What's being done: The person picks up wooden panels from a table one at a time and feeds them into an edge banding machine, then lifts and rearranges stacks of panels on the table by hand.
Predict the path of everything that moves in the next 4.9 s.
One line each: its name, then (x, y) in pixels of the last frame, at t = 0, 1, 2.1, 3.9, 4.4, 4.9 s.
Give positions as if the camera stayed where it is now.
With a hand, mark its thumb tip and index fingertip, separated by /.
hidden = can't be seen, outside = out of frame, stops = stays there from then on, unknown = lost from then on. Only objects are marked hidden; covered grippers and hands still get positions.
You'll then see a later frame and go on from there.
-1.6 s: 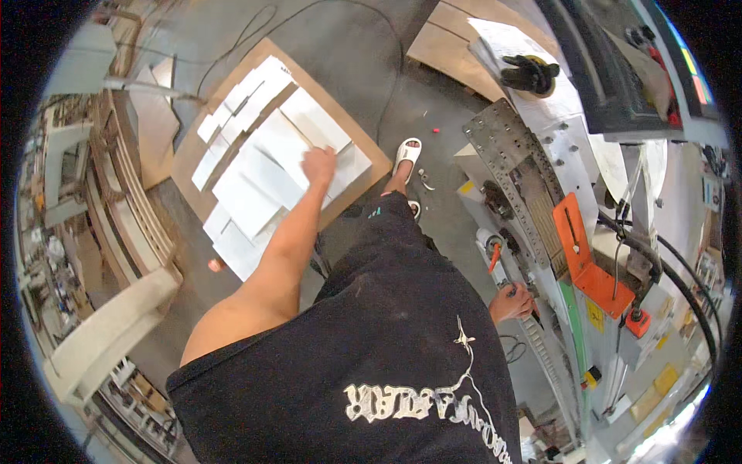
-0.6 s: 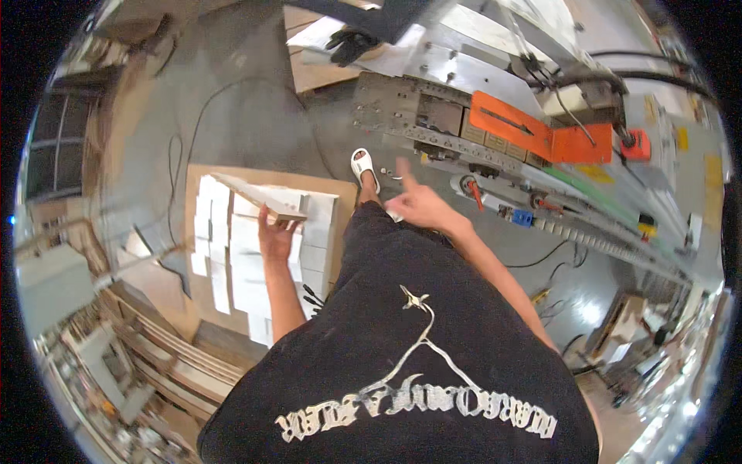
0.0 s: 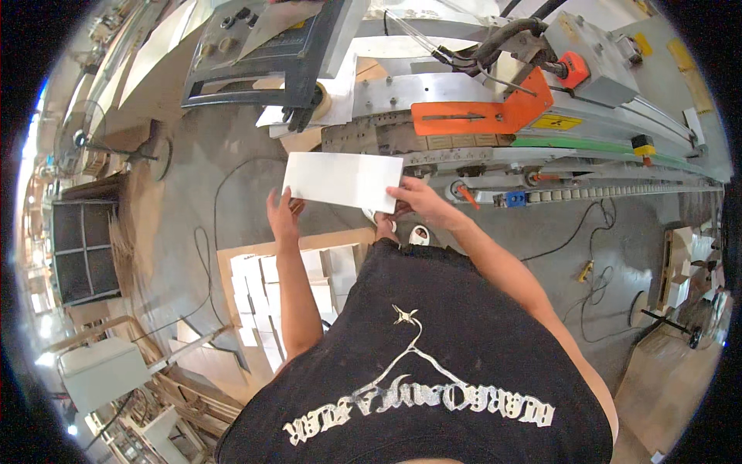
white rectangular wooden panel: (343, 181) (398, 135) hidden hidden hidden hidden
white rectangular wooden panel: hidden hidden (290, 268) (322, 207) (356, 195) (356, 149)
left hand: (286, 190)/(280, 189) (347, 161)/(339, 155) (379, 240)/(375, 242) (319, 211)/(309, 220) (294, 189)/(287, 189) (304, 179)/(300, 175)
right hand: (389, 188)/(384, 192) (439, 155)/(430, 154) (511, 191)/(517, 178) (366, 232)/(365, 224) (413, 208)/(407, 203) (405, 181)/(396, 175)

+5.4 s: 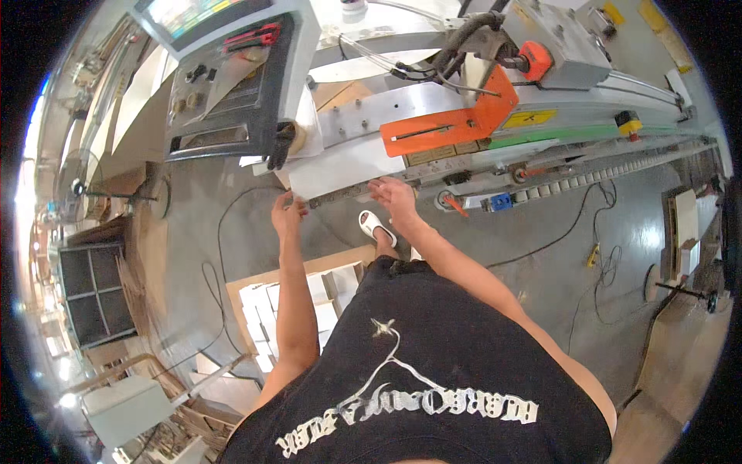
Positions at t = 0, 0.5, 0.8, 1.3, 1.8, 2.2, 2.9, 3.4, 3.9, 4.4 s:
white rectangular wooden panel: (345, 166) (427, 146) (446, 147) hidden hidden hidden hidden hidden hidden hidden
white rectangular wooden panel: (287, 298) (287, 298) (287, 298) (287, 298) (290, 298) (278, 308) (329, 206) (350, 166) (382, 156) (440, 148)
left hand: (298, 199)/(294, 193) (384, 177)/(377, 164) (414, 182)/(416, 168) (334, 298)/(318, 302) (326, 299)/(317, 329) (289, 309)/(297, 307) (285, 212)/(272, 213) (304, 197)/(298, 193) (332, 189)/(329, 184) (406, 172)/(403, 160)
right hand: (383, 187)/(377, 178) (467, 166)/(469, 158) (497, 170)/(497, 162) (503, 189)/(511, 177) (513, 188)/(517, 177) (425, 225)/(428, 215) (371, 218)/(367, 222) (389, 187)/(383, 185) (421, 170)/(415, 167) (478, 163)/(482, 152)

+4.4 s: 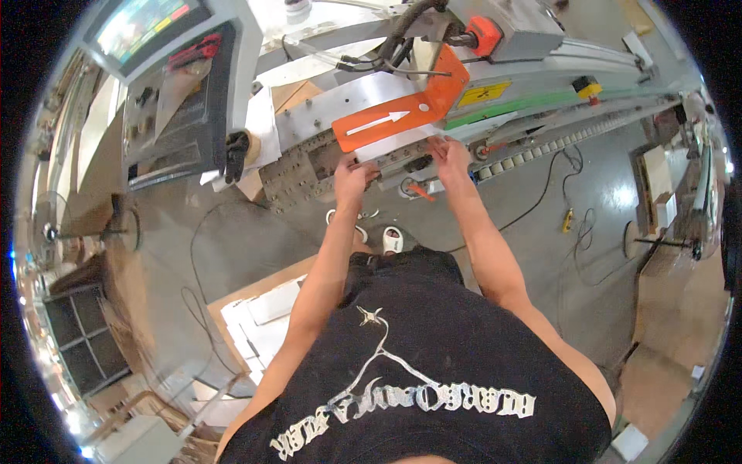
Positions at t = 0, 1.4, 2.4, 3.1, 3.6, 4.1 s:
white rectangular wooden panel: hidden (277, 313) (299, 199) (318, 163) (388, 142) (406, 123)
left hand: (369, 165)/(365, 154) (301, 313)/(298, 340) (250, 226)/(248, 225) (278, 200)/(274, 197) (346, 172)/(338, 166) (381, 194)/(385, 190)
right hand: (441, 148)/(444, 137) (472, 172)/(474, 166) (352, 199)/(349, 205) (365, 168)/(358, 168) (433, 149)/(425, 142) (479, 164)/(480, 155)

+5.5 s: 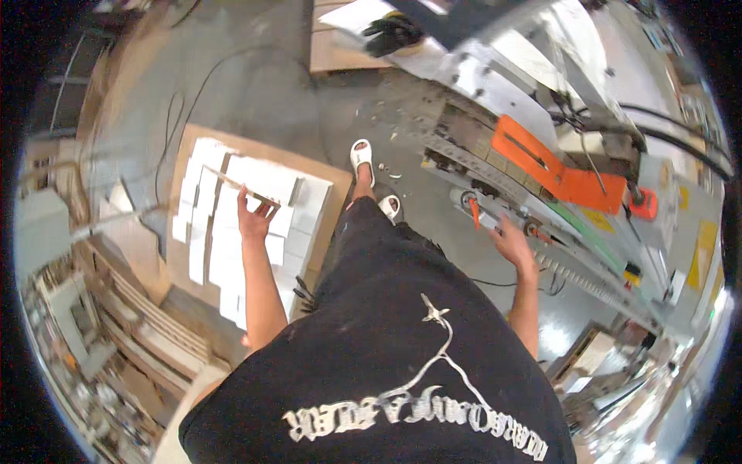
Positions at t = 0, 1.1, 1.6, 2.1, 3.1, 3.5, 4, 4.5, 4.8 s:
white rectangular wooden panel: (241, 186) (440, 120) (470, 128) (511, 163) hidden hidden hidden hidden hidden
white rectangular wooden panel: hidden hidden hidden hidden (245, 240) (254, 240) (243, 237) (345, 134) (384, 135)
left hand: (244, 190)/(251, 191) (363, 101)/(358, 93) (390, 113)/(386, 101) (482, 172)/(481, 150) (282, 236)/(268, 258) (276, 244)/(283, 263) (236, 251)/(242, 250) (359, 179)/(365, 168) (393, 170)/(396, 171)
right hand: (488, 232)/(499, 214) (467, 174)/(454, 168) (474, 164)/(469, 155) (526, 210)/(532, 201) (517, 237)/(526, 229) (519, 237)/(527, 230) (494, 227)/(502, 214) (380, 195)/(369, 176) (414, 182)/(404, 173)

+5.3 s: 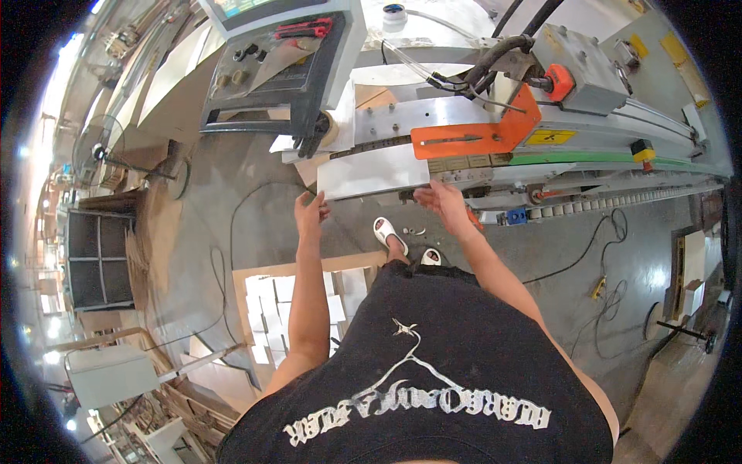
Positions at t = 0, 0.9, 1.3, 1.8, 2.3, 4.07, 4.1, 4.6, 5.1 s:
white rectangular wooden panel: (371, 172) (424, 158) (453, 154) hidden hidden hidden hidden hidden hidden
white rectangular wooden panel: (307, 313) (307, 313) (307, 313) (307, 313) (302, 310) (367, 168) (368, 167) (415, 163) (469, 157)
left hand: (321, 194)/(317, 196) (378, 184)/(376, 177) (431, 184)/(430, 174) (360, 300)/(362, 304) (320, 312)/(326, 311) (318, 193)/(313, 188) (319, 194)/(315, 189) (358, 182)/(358, 178) (433, 179)/(428, 165)
right hand: (429, 185)/(421, 187) (471, 178)/(464, 173) (513, 191)/(512, 183) (523, 208)/(527, 199) (509, 210)/(512, 202) (395, 190)/(389, 183) (396, 190)/(390, 183) (445, 182)/(442, 175) (504, 187)/(503, 178)

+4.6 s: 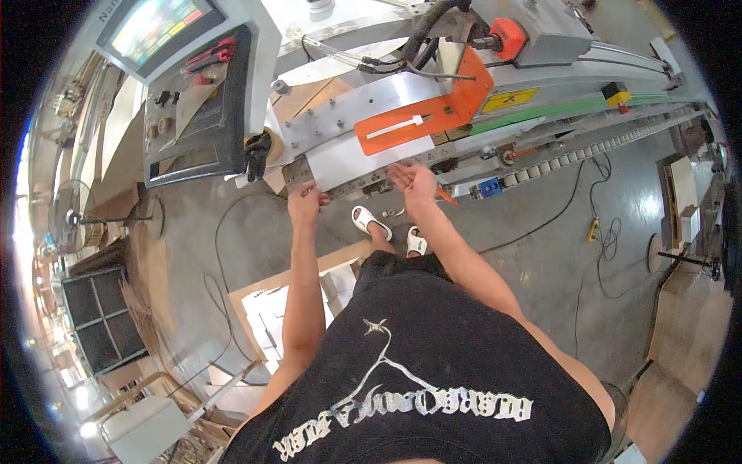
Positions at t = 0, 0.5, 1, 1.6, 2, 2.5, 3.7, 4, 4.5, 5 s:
white rectangular wooden panel: (369, 158) (425, 140) hidden hidden hidden hidden hidden hidden hidden hidden
stack of white wooden panels: (338, 375) (338, 375) (338, 375) (338, 375) (338, 375) (338, 375) (347, 394) (344, 408) (320, 365) (286, 320)
left hand: (318, 188)/(317, 184) (392, 168)/(385, 154) (379, 271)/(378, 268) (375, 308)/(375, 305) (381, 351)/(386, 349) (414, 362)/(416, 358) (381, 376)/(369, 373) (397, 402)/(385, 394) (344, 389)/(348, 374) (266, 322)/(283, 320)
right hand: (407, 168)/(403, 160) (471, 159)/(469, 150) (475, 177)/(477, 174) (476, 171)/(476, 168) (455, 176)/(457, 172) (333, 342)/(334, 338) (328, 404)/(326, 391) (323, 412)/(330, 398) (304, 318)/(320, 318) (319, 274)/(318, 285)

